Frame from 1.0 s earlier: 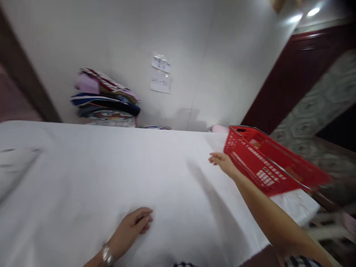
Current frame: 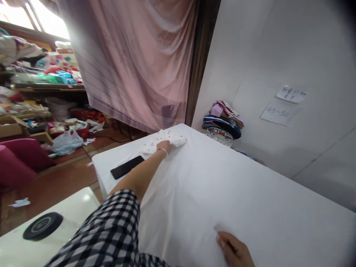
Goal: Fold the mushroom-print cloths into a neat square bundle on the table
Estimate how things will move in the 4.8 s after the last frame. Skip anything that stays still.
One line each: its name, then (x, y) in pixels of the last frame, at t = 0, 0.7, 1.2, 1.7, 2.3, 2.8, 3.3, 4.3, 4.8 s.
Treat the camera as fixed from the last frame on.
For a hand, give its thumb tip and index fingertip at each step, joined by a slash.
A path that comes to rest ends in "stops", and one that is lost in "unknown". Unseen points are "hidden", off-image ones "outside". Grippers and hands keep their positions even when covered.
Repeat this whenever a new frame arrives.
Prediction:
white cloth with small mushroom print: (164, 141) (233, 221) (234, 212) (241, 224) (239, 240) (244, 235) (263, 139) (246, 206) (244, 205)
left hand: (173, 146)/(170, 146) (209, 192)/(208, 184) (219, 175)/(221, 171) (263, 257)/(260, 259) (234, 201)/(221, 194) (221, 187)/(218, 175) unknown

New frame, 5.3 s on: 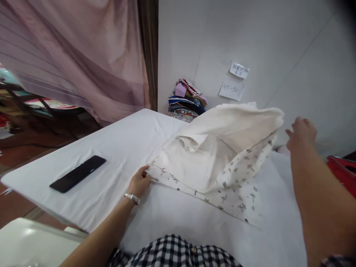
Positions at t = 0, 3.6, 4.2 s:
white cloth with small mushroom print: (217, 159) (210, 177) (222, 194)
left hand: (150, 176)/(150, 167) (153, 150)/(150, 150) (199, 176)/(202, 167)
right hand: (294, 120)/(290, 116) (215, 199)/(217, 178) (218, 235)/(212, 219)

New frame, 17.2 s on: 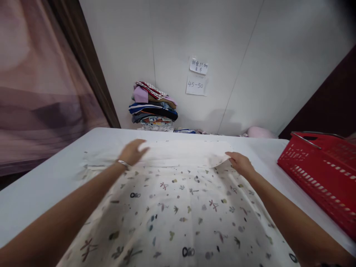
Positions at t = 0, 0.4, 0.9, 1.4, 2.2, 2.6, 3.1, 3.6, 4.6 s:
white cloth with small mushroom print: (178, 200) (173, 209) (172, 202) (173, 206) (154, 237) (151, 241) (156, 242) (157, 246) (176, 240)
right hand: (230, 159)/(224, 155) (231, 188)/(225, 187) (242, 166)/(240, 162) (241, 162)/(239, 162) (203, 189)/(207, 189) (207, 184)/(209, 185) (217, 205)/(213, 204) (221, 208)/(214, 209) (274, 241)/(264, 226)

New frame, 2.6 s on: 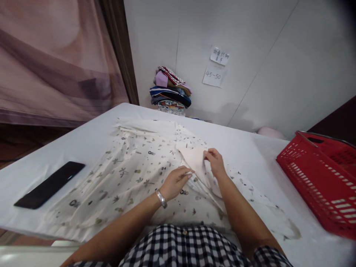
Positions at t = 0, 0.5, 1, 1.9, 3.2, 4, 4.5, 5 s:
white cloth with small mushroom print: (161, 174) (166, 170) (167, 171) (178, 175) (200, 169) (216, 169) (230, 173) (233, 181)
left hand: (192, 175)/(196, 174) (206, 164)/(205, 164) (208, 164)/(206, 158) (195, 150)/(194, 146) (200, 86)/(194, 87) (238, 84)/(235, 83) (262, 85)/(261, 84) (291, 131)/(288, 130)
right hand: (205, 152)/(207, 154) (208, 162)/(206, 163) (211, 163)/(206, 164) (248, 202)/(243, 193) unknown

